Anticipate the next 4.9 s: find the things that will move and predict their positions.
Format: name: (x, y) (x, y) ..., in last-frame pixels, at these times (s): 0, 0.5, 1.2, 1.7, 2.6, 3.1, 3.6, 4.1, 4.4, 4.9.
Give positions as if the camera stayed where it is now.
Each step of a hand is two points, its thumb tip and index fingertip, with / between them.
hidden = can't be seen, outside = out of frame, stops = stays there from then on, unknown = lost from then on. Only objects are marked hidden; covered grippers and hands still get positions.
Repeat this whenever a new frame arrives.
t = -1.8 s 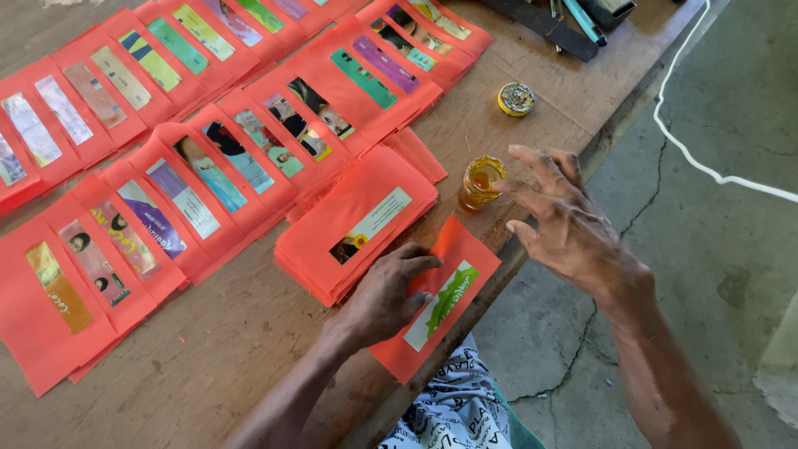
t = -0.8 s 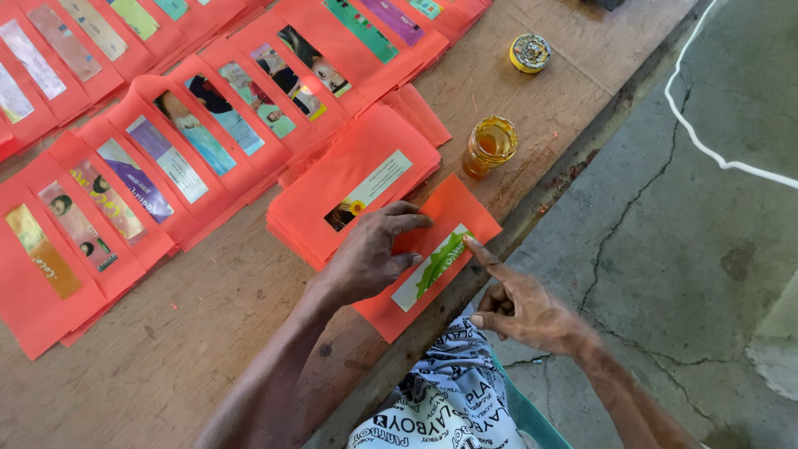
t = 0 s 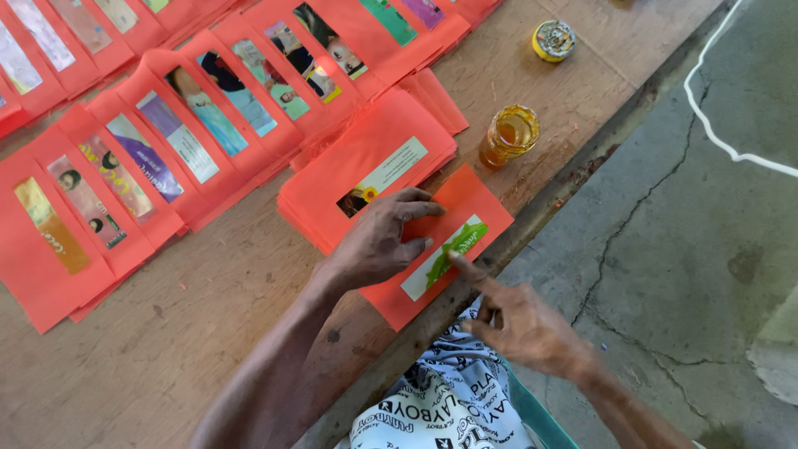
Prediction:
red paper sheet with green leaf strip: (434, 247) (433, 247) (431, 248) (433, 248) (432, 236) outside outside outside outside (325, 2)
left hand: (426, 243)/(440, 210) (421, 238)/(437, 209) (420, 238)/(436, 209) (421, 238)/(437, 209) (413, 233)/(447, 205) outside outside outside (312, 1)/outside outside
right hand: (456, 329)/(455, 246) (446, 344)/(433, 280) (493, 312)/(462, 237) (477, 325)/(435, 261) (468, 306)/(468, 232) (452, 65)/outside outside (379, 13)/outside outside outside

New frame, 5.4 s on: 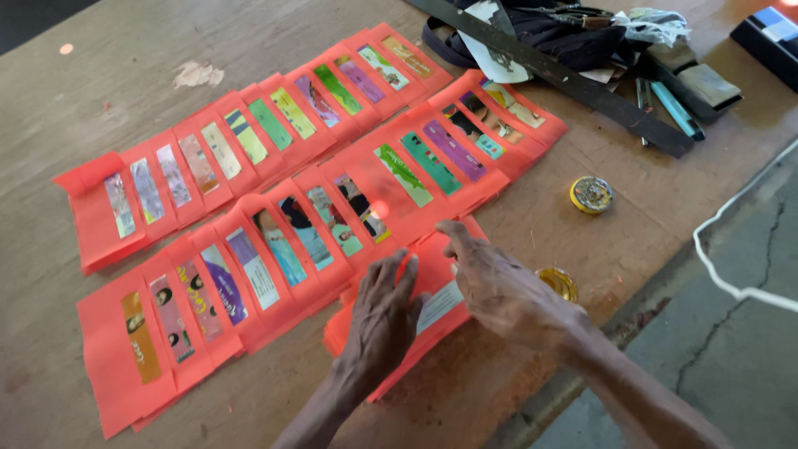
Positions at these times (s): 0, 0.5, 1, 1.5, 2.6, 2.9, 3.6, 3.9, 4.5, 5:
red paper sheet with sunflower strip: (424, 297) (427, 289) (427, 288) (444, 295) (400, 325) (433, 365) (488, 415) (484, 405) (480, 394) (483, 394)
left hand: (421, 298)/(412, 263) (414, 304)/(408, 290) (396, 303)/(397, 288) (422, 322)/(426, 321) (367, 358)/(349, 314) (425, 361)/(442, 344) (487, 445)/(501, 395) (479, 428)/(492, 381) (474, 413)/(489, 367) (472, 413)/(487, 367)
right hand: (461, 264)/(453, 221) (499, 318)/(495, 268) (496, 312)/(487, 268) (483, 282)/(483, 248) (465, 344)/(465, 278) (560, 380)/(557, 320) (571, 361)/(561, 312) (595, 370)/(602, 340) outside/(540, 390) outside/(487, 426)

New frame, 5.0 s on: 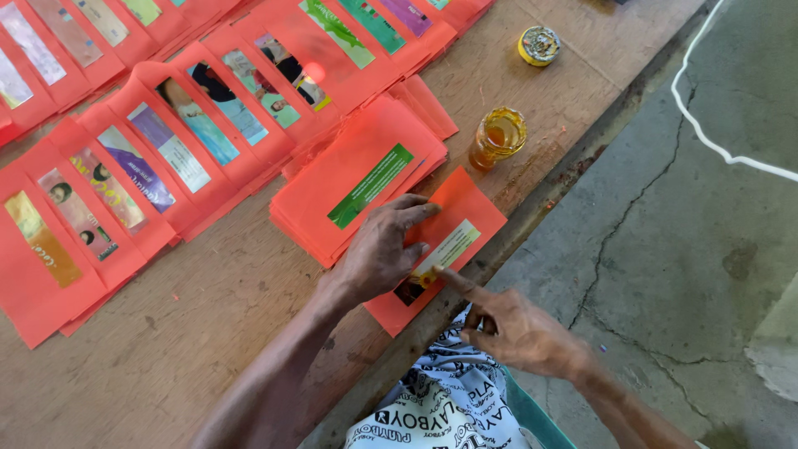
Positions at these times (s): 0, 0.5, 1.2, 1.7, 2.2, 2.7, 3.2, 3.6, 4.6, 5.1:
red paper sheet with sunflower strip: (431, 252) (428, 252) (428, 253) (427, 250) (428, 252) (428, 252) (424, 253) (425, 251) (443, 154) outside
left hand: (423, 248)/(436, 206) (420, 250)/(435, 207) (423, 241)/(435, 210) (414, 234)/(431, 208) (416, 234)/(432, 211) (413, 234)/(433, 210) (415, 231)/(432, 212) (414, 232)/(433, 209) (410, 215)/(437, 168) outside
right hand: (460, 337)/(438, 261) (438, 355)/(419, 291) (471, 308)/(460, 223) (457, 342)/(415, 273) (468, 328)/(414, 283) (488, 314)/(445, 264) (514, 272)/(478, 227) (516, 264)/(475, 221) (455, 285)/(490, 190) outside

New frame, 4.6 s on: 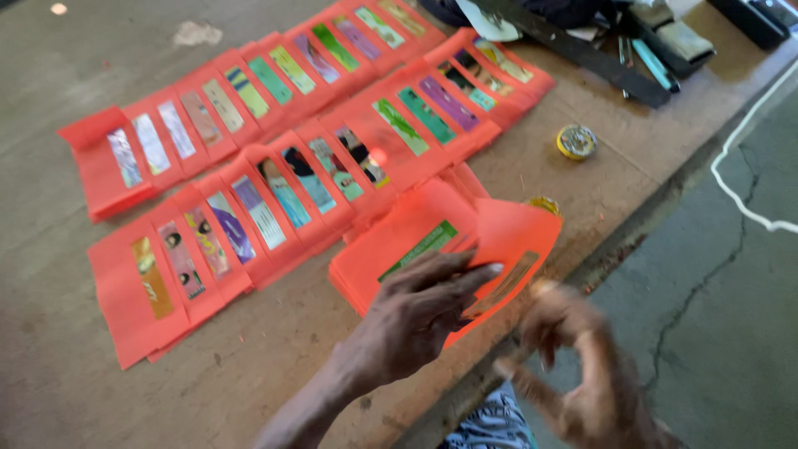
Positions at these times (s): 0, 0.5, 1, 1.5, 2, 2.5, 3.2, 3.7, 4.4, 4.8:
red paper sheet with sunflower strip: (494, 259) (369, 70) (359, 117) (358, 144) (360, 144) (366, 147) stops
red paper sheet with dark green strip: (407, 239) (407, 239) (407, 239) (407, 239) (407, 239) (407, 239) (407, 239) (418, 233) (418, 236) (424, 245)
left hand: (463, 307)/(488, 272) (377, 117)/(343, 44) (363, 128)/(331, 91) (362, 150)/(332, 120) (363, 151)/(337, 120) (361, 162)/(342, 124) (396, 241)/(387, 208) (400, 228)/(397, 204) (392, 234)/(411, 212) (395, 240)/(399, 237)
right hand: (500, 374)/(533, 292) (451, 120)/(453, 36) (384, 85)/(385, 56) (400, 84)/(402, 74) (398, 120)/(397, 113) (391, 123)/(391, 114) (439, 205)/(433, 162) (465, 222)/(458, 175) (462, 194)/(464, 164) (437, 196)/(437, 181)

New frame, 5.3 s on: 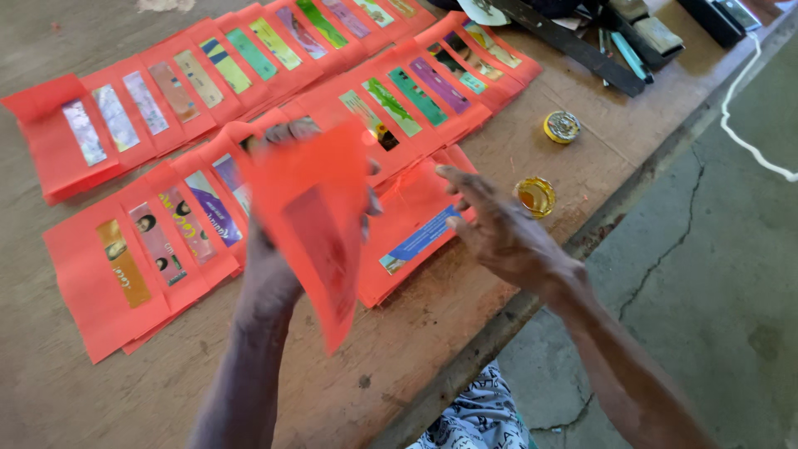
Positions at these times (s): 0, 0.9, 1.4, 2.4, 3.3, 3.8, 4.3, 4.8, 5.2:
red paper sheet with dark green strip: (314, 218) (509, 323) (474, 309) (468, 303) (467, 301) (466, 303) (464, 302) (464, 300) (458, 304)
left hand: (346, 217)/(330, 152) (466, 316)/(501, 290) (459, 296)/(477, 265) (454, 295)/(471, 258) (453, 290)/(472, 259) (450, 289)/(472, 260) (448, 288)/(471, 259) (447, 288)/(469, 258) (451, 302)/(476, 273)
right hand: (453, 224)/(448, 170) (540, 240)/(530, 199) (556, 238)/(551, 204) (504, 363)/(504, 285) (483, 408)/(450, 332) (511, 359)/(516, 277) (509, 369)/(484, 294) (484, 392)/(447, 328) (476, 414)/(452, 355)

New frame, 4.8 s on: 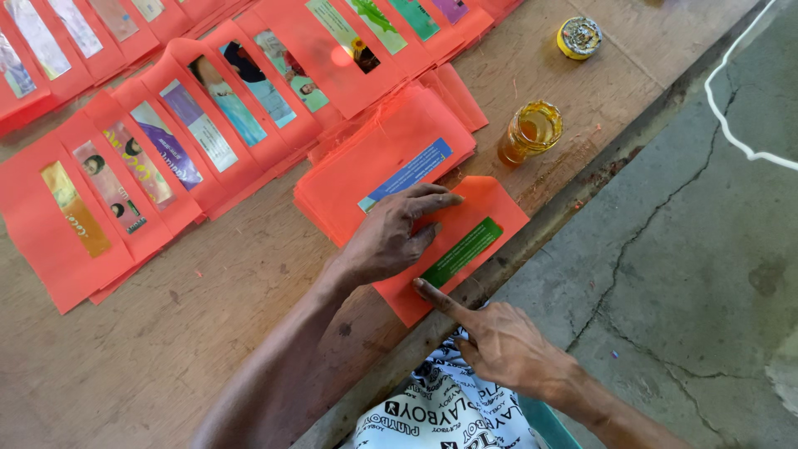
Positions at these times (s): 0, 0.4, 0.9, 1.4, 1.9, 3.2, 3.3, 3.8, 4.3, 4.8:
red paper sheet with dark green strip: (449, 247) (441, 251) outside outside (283, 30) (292, 39) stops
red paper sheet with blue strip: (389, 165) (389, 165) (389, 165) (389, 165) (389, 165) (390, 141) (396, 143) (395, 148) (398, 151) (406, 151)
left hand: (431, 234)/(457, 199) (434, 249)/(464, 216) (355, 89)/outside outside (282, 44)/outside (376, 133)/(372, 111) (381, 137)/(382, 120) (375, 153)/(386, 133) (386, 157)/(392, 141) (391, 157)/(393, 155)
right hand: (466, 341)/(429, 276) (454, 366)/(433, 305) (424, 172)/(482, 27) outside (343, 63)/outside (477, 67)/outside (490, 103)/(499, 45) (482, 115)/(490, 55) (479, 102)/(476, 49) (417, 83)/(422, 73)

